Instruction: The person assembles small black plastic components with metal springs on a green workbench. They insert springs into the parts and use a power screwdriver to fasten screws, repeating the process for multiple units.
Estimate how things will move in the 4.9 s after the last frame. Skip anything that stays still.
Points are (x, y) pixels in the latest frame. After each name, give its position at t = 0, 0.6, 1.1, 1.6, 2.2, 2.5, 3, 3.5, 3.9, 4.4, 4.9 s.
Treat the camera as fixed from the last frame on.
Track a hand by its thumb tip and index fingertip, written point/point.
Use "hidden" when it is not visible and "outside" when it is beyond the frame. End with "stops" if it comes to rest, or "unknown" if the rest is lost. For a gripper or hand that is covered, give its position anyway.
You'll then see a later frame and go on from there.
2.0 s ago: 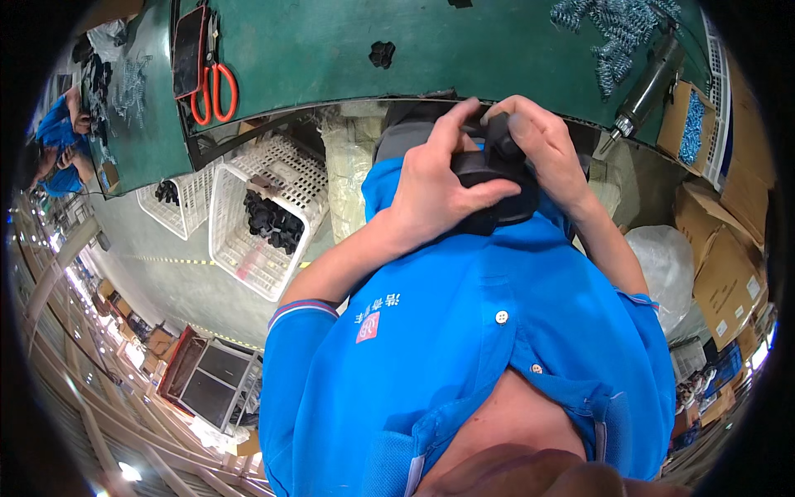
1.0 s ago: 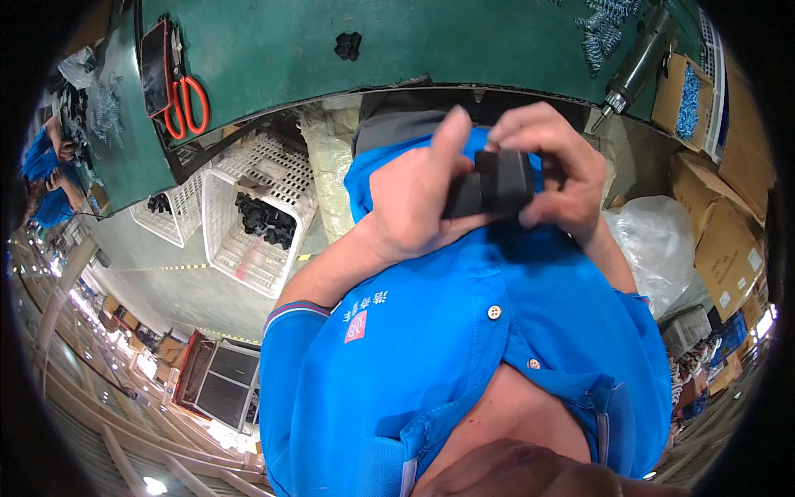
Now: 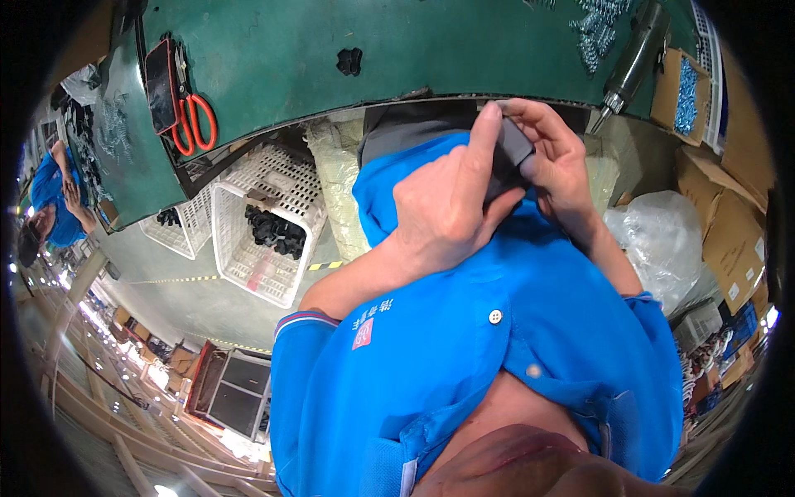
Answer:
round black plastic housing: (507, 159) (318, 159) hidden hidden hidden hidden hidden hidden hidden hidden hidden
round black plastic housing: hidden outside outside outside (513, 39) stops
small black plastic button: hidden hidden hidden hidden hidden hidden outside (477, 25) (495, 34) (503, 63) outside
metal coil spring: hidden hidden hidden hidden hidden hidden outside outside (498, 16) (494, 53) outside
left hand: (511, 192)/(490, 99) (344, 160)/(269, 122) (240, 113)/(202, 92) outside (534, 6)/outside outside outside (486, 41)/outside (499, 58)/outside (498, 79)/outside (507, 35)/outside
right hand: (517, 162)/(502, 107) (683, 14)/(683, 3) outside/(670, 4) outside unknown

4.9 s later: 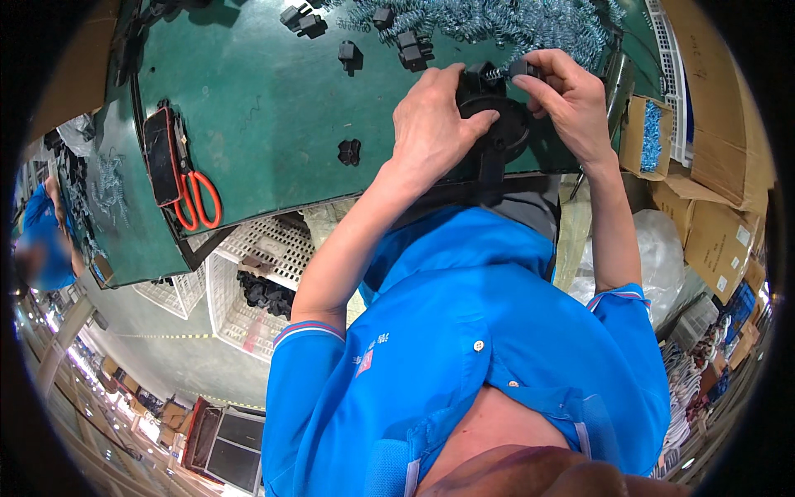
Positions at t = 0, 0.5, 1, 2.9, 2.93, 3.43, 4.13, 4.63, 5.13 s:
round black plastic housing: (494, 127) (492, 118) (524, 171) (471, 137) stops
small black plastic button: (522, 68) (502, 71) (532, 121) hidden hidden hidden hidden hidden hidden
metal coil spring: (496, 75) (503, 98) (511, 124) hidden hidden hidden hidden hidden hidden
small blue screw: hidden hidden hidden hidden hidden (666, 161) (559, 199) stops
left hand: (488, 117)/(459, 69) (486, 118)/(450, 65) (487, 140)/(497, 118) (487, 143)/(489, 115) (486, 143)/(489, 115) (487, 141)/(491, 111) stops
right hand: (519, 80)/(520, 67) (493, 79)/(506, 66) (523, 137)/(530, 115) (643, 138)/(642, 128) (642, 139)/(641, 127) (662, 154)/(663, 151) (556, 198)/(557, 189) stops

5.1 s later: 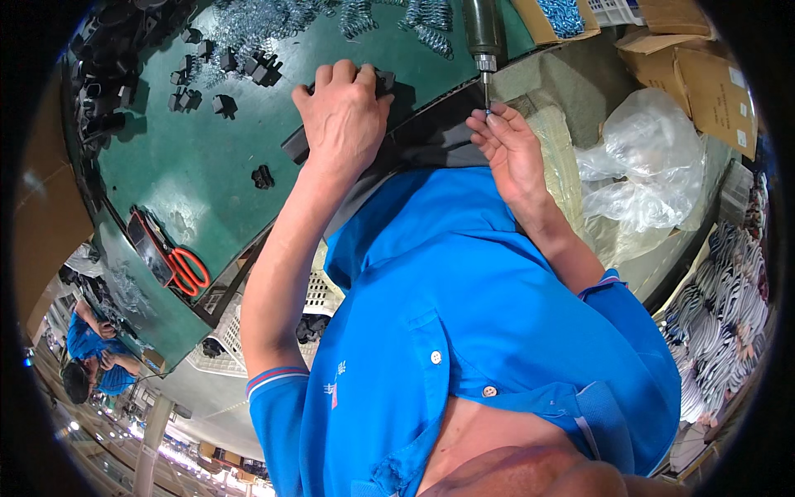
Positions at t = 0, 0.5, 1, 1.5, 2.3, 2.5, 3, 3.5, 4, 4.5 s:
round black plastic housing: (344, 108) (345, 107) (351, 109) (355, 105) (354, 109) (354, 109) (356, 108) (352, 108) (252, 341) hidden
dark green power screwdriver: (483, 25) (483, 25) (483, 25) outside outside outside outside outside (478, 1) (478, 1)
small blue screw: (488, 113) (484, 111) (483, 112) (489, 119) (361, 79) (360, 80) (380, 78) (394, 78) (247, 312) hidden
left hand: (380, 97)/(368, 69) (383, 97)/(370, 70) (382, 104)/(372, 74) (392, 98)/(378, 81) (392, 97)/(379, 79) (390, 98)/(378, 80) (392, 97)/(381, 86) (390, 100)/(377, 75) (252, 314)/(237, 312) (106, 122)/(92, 146)
right hand: (494, 116)/(489, 105) (490, 115)/(486, 105) (515, 68)/(531, 45) outside outside outside (378, 53)/outside outside outside (577, 6)/(576, 4)

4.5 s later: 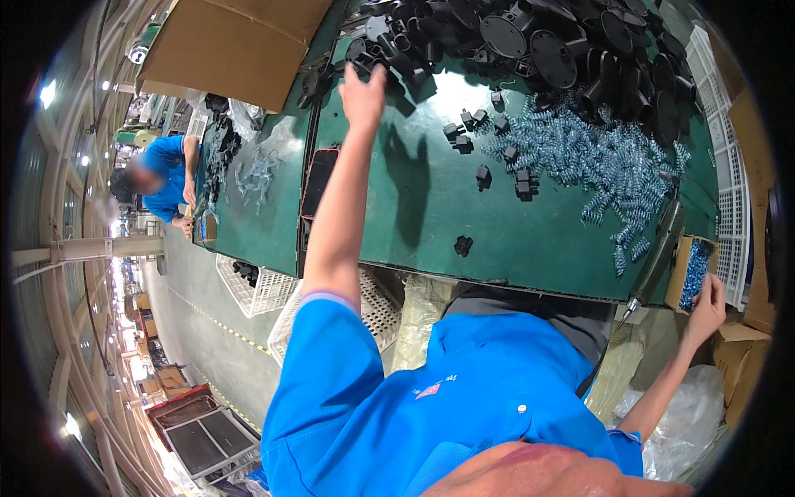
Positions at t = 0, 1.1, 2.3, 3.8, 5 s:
round black plastic housing: (363, 55) (542, 245) (555, 262) stops
small black plastic button: hidden hidden hidden (519, 184) (618, 257)
metal coil spring: hidden hidden (616, 213) hidden (590, 247)
small blue screw: (708, 276) (615, 330) (609, 334) (612, 330) hidden
left hand: (384, 73)/(352, 70) (535, 272)/(558, 253) (612, 218)/(609, 205) (520, 195)/(517, 178) (564, 258)/(563, 221)
right hand: (706, 283)/(707, 280) (615, 333)/(619, 323) (608, 338)/(612, 327) (650, 334)/(658, 322) (617, 263)/(622, 255)

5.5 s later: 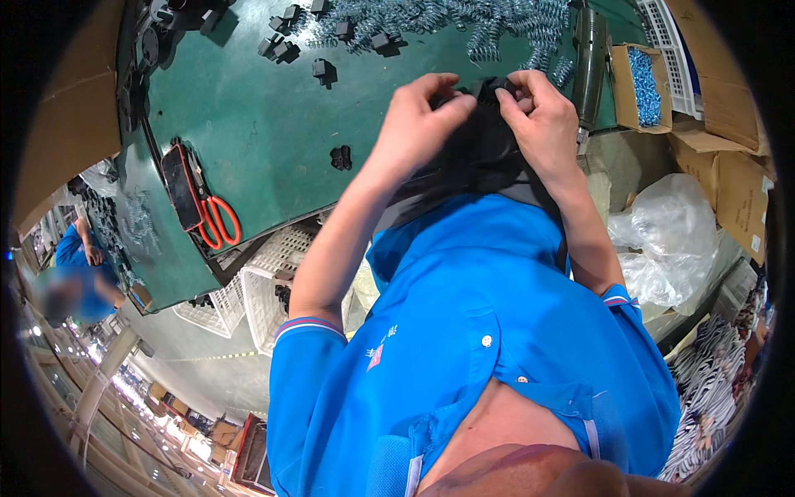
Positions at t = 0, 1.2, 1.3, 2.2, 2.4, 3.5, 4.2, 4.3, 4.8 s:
round black plastic housing: (475, 127) (480, 191) (480, 190) (461, 127) (460, 128) (449, 118) stops
dark green power screwdriver: (590, 68) (590, 68) (590, 68) (590, 68) (590, 68) (591, 77) (645, 99) (652, 90) (614, 51)
small black plastic button: (504, 89) (502, 138) (499, 135) (489, 111) (489, 109) hidden hidden hidden hidden
small blue screw: (569, 173) (569, 173) (569, 173) (569, 173) (569, 173) (569, 173) (538, 129) (535, 118) (518, 88)
left hand: (470, 106)/(455, 84) (466, 143)/(481, 118) (463, 145)/(475, 115) (488, 128)/(485, 90) (489, 130)/(484, 95) (490, 120)/(478, 99) (497, 116)/(487, 95) stops
right hand: (499, 93)/(510, 86) (499, 151)/(510, 132) (494, 151)/(504, 131) (507, 120)/(497, 100) (509, 120)/(497, 101) (569, 69)/(609, 57) (611, 50)/(601, 37) (603, 46)/(594, 35) (563, 23)/(559, 17)

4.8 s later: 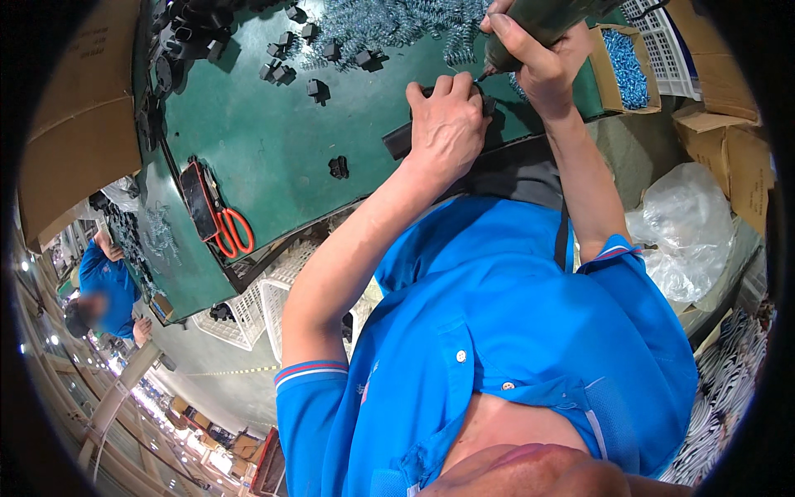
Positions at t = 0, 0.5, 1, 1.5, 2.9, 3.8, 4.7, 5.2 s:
round black plastic housing: (442, 122) (439, 126) (437, 126) (437, 127) (442, 130) (282, 270) hidden hidden
round black plastic housing: hidden hidden hidden hidden hidden hidden outside (381, 138)
dark green power screwdriver: (540, 22) (563, 30) (584, 42) (588, 39) (578, 50) (568, 58) stops
small blue screw: (476, 82) (476, 84) (479, 83) (483, 77) hidden (297, 245) hidden hidden
left hand: (483, 121)/(472, 101) (480, 123)/(469, 103) (479, 123)/(468, 101) (479, 121)/(470, 94) (482, 121)/(472, 98) (303, 257)/(284, 252) outside (370, 115)/(375, 84)
right hand: (506, 12)/(504, 8) (554, 9)/(548, 0) (561, 22)/(560, 11) (554, 19)/(555, 6) (471, 87)/(475, 53) (598, 62)/(609, 43) (632, 111)/(628, 102) (533, 271)/(526, 271)

